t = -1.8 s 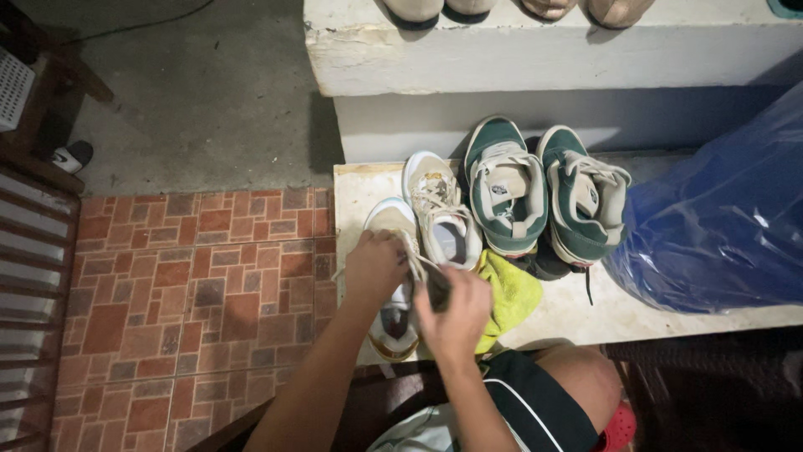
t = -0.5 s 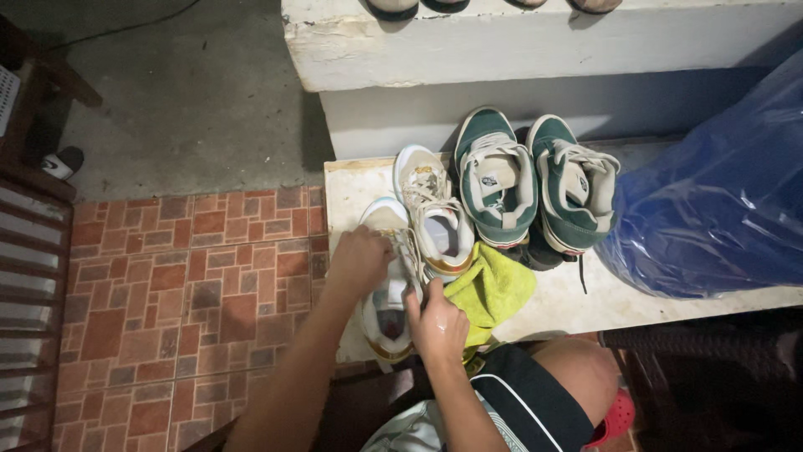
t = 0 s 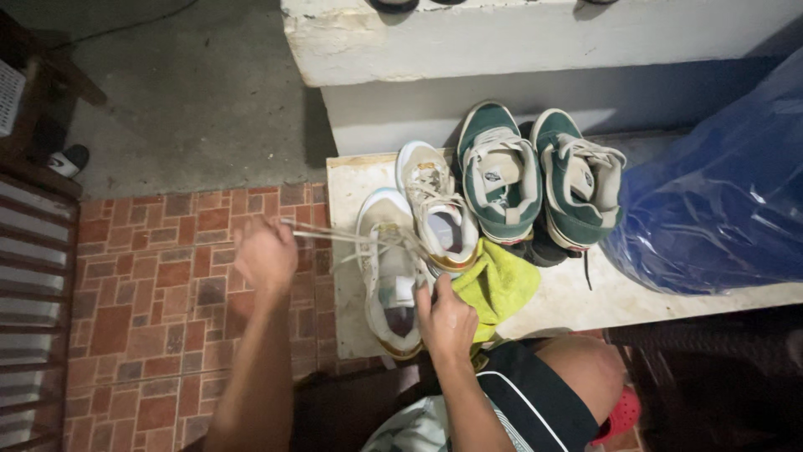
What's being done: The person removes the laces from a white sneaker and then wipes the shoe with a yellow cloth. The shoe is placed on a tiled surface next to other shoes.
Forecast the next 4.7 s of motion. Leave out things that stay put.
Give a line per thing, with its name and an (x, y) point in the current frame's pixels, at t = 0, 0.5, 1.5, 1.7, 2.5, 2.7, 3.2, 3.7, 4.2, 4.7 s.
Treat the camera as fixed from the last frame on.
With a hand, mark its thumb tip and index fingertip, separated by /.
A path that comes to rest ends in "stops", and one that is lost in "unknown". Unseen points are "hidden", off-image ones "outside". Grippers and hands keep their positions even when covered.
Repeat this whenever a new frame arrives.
off-white shoelace: (351, 237) (401, 251) (415, 248) (378, 246) (373, 245) (348, 245) (401, 247) (395, 243) (361, 251) (361, 245)
left hand: (286, 222)/(280, 226) (397, 257)/(397, 241) (394, 248)/(391, 245) (327, 220)/(335, 221) (321, 223)/(324, 223) (258, 223)/(263, 233) (399, 260)/(394, 249) (382, 264)/(374, 261) (317, 222)/(312, 225) (384, 263)/(374, 261)
right hand: (423, 286)/(436, 291) (418, 285)/(434, 292) (418, 288)/(434, 288) (420, 289)/(434, 289) (418, 287)/(431, 290) (415, 289)/(428, 290) (418, 286)/(432, 290) (423, 285)/(435, 290) (423, 286)/(438, 295) (396, 269)/(388, 249)

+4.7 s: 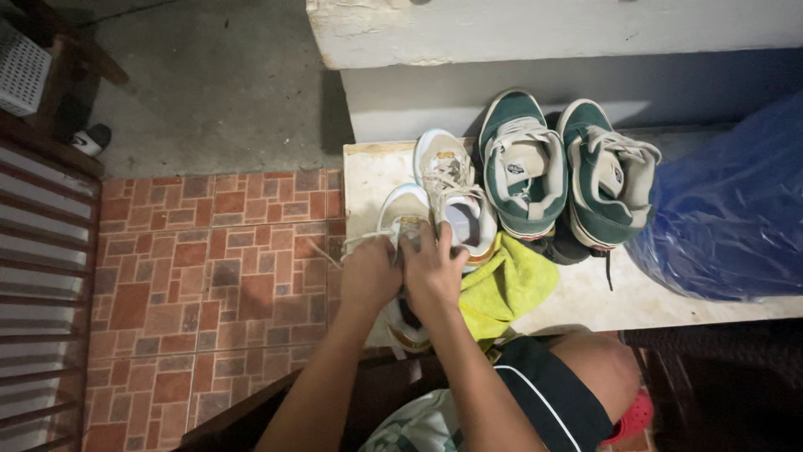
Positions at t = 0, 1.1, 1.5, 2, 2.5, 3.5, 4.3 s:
white and beige sneaker: (404, 266) (392, 276) (402, 276) (398, 282) (401, 281) (403, 264) (411, 272)
off-white shoelace: (376, 235) (382, 236) (443, 247) (446, 241) (442, 242) (440, 228) (435, 229)
left hand: (399, 254)/(389, 251) (383, 257)/(376, 261) (381, 262)/(376, 261) (392, 261)/(379, 260) (388, 262)/(380, 262) (382, 259)/(376, 259) (403, 236)/(400, 229)
right hand: (411, 260)/(404, 240) (399, 258)/(397, 250) (481, 243)/(486, 246) (403, 265)/(395, 245) (503, 231)/(506, 236) (570, 200)/(573, 208) (438, 272)/(452, 262)

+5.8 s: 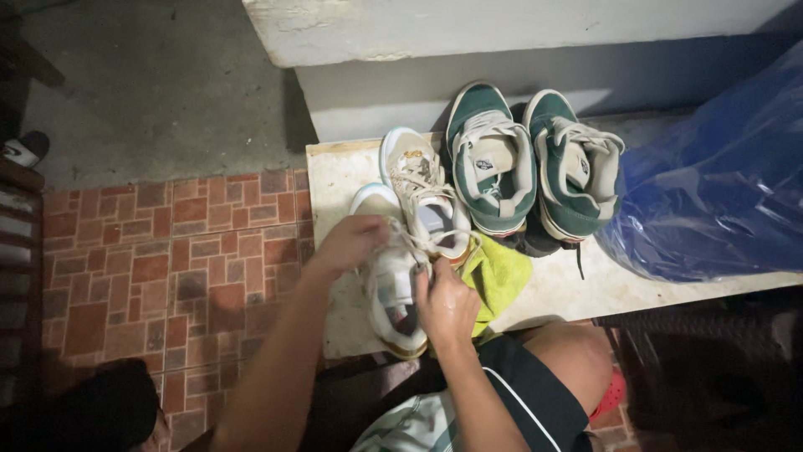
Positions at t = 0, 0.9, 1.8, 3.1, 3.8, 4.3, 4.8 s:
white and beige sneaker: (391, 272) (390, 278) (393, 277) (394, 282) (394, 276) (383, 283) (378, 290)
off-white shoelace: (414, 239) (408, 243) (381, 237) (395, 238) (315, 261) (363, 249) (364, 245)
left hand: (383, 231)/(387, 233) (400, 247)/(393, 245) (376, 245)/(372, 234) (389, 256)/(391, 257) (212, 218)/(214, 211) (383, 278)/(367, 283) (363, 272)/(348, 276)
right hand: (422, 267)/(436, 274) (417, 277)/(433, 282) (420, 275)/(435, 283) (427, 275)/(437, 282) (428, 269)/(439, 279) (391, 268)/(380, 241) (393, 263)/(384, 250)

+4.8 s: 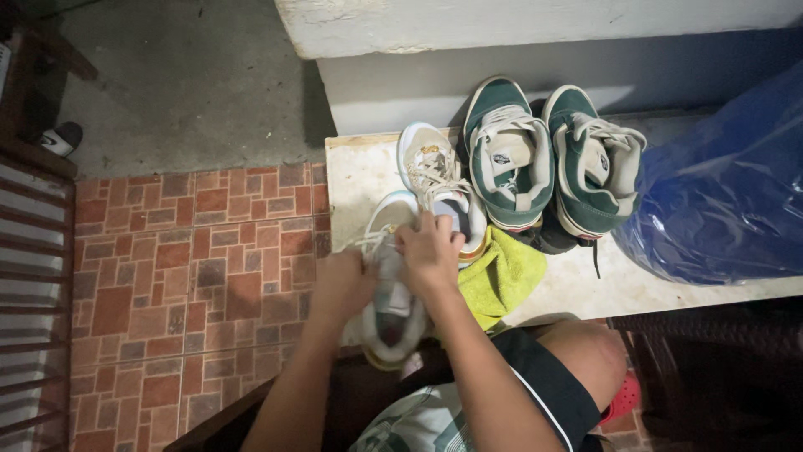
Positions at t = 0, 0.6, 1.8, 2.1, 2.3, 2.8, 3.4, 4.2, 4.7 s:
white and beige sneaker: (391, 281) (374, 288) (383, 285) (385, 283) (386, 281) (389, 283) (387, 286) (393, 274) (394, 277)
off-white shoelace: (379, 236) (370, 241) (377, 235) (418, 236) (397, 238) (411, 235) (390, 235) (439, 242) (447, 239)
left hand: (377, 263)/(362, 267) (364, 272)/(356, 271) (379, 257)/(368, 260) (378, 258)/(367, 258) (379, 258)/(368, 258) (378, 255)/(368, 255) (380, 254)/(368, 257) (381, 245)/(360, 235) (395, 252)/(386, 257)
right hand: (407, 255)/(399, 242) (387, 261)/(384, 248) (396, 245)/(397, 244) (478, 227)/(489, 230) (419, 250)/(426, 231) (456, 231)/(460, 233) (391, 254)/(391, 248) (465, 242)/(475, 225) (407, 263)/(422, 241)

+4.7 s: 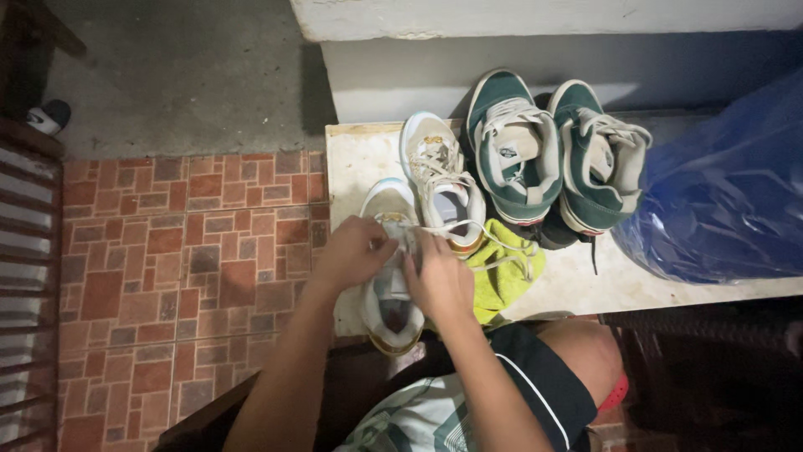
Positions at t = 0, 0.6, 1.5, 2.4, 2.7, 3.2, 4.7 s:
white and beige sneaker: (391, 267) (389, 247) (389, 267) (392, 269) (390, 268) (390, 265) (389, 273)
off-white shoelace: (445, 231) (439, 268) (407, 263) (387, 226) (396, 214) (373, 205) (409, 228)
left hand: (393, 243)/(384, 248) (466, 376)/(457, 361) (382, 221)/(377, 211) (380, 199)/(372, 196) (389, 213)/(397, 197) (356, 167)/(349, 168) (398, 218)/(400, 210)
right hand: (406, 254)/(421, 232) (415, 288)/(400, 263) (463, 268)/(443, 265) (408, 243)/(406, 234) (411, 244)/(409, 232) (413, 252)/(406, 232) (415, 264)/(412, 238)

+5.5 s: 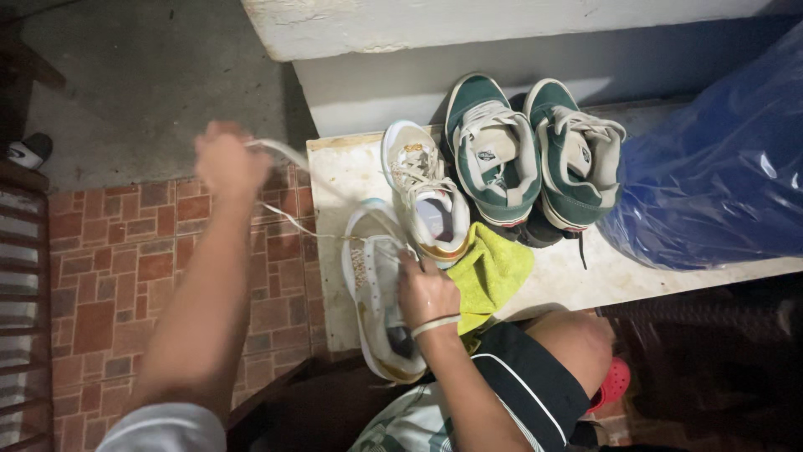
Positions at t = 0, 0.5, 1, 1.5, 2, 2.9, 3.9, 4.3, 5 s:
off-white shoelace: (329, 213) (362, 180) (407, 223) (408, 223) (404, 235) (374, 215) (444, 298) (552, 190) (517, 174)
left hand: (259, 159)/(241, 143) (396, 218)/(394, 216) (393, 188)/(408, 189) (407, 233)/(404, 218) (404, 242)/(407, 234) (417, 212)/(420, 218) (363, 246)/(364, 243) (363, 243)/(364, 239) (371, 245)/(370, 239)
right hand: (408, 273)/(403, 252) (411, 277)/(406, 251) (403, 278)/(402, 255) (403, 279)/(403, 258) (404, 279)/(404, 254) (406, 283)/(402, 264) (427, 262)/(434, 278) (446, 194)/(467, 218) (457, 217)/(471, 221)

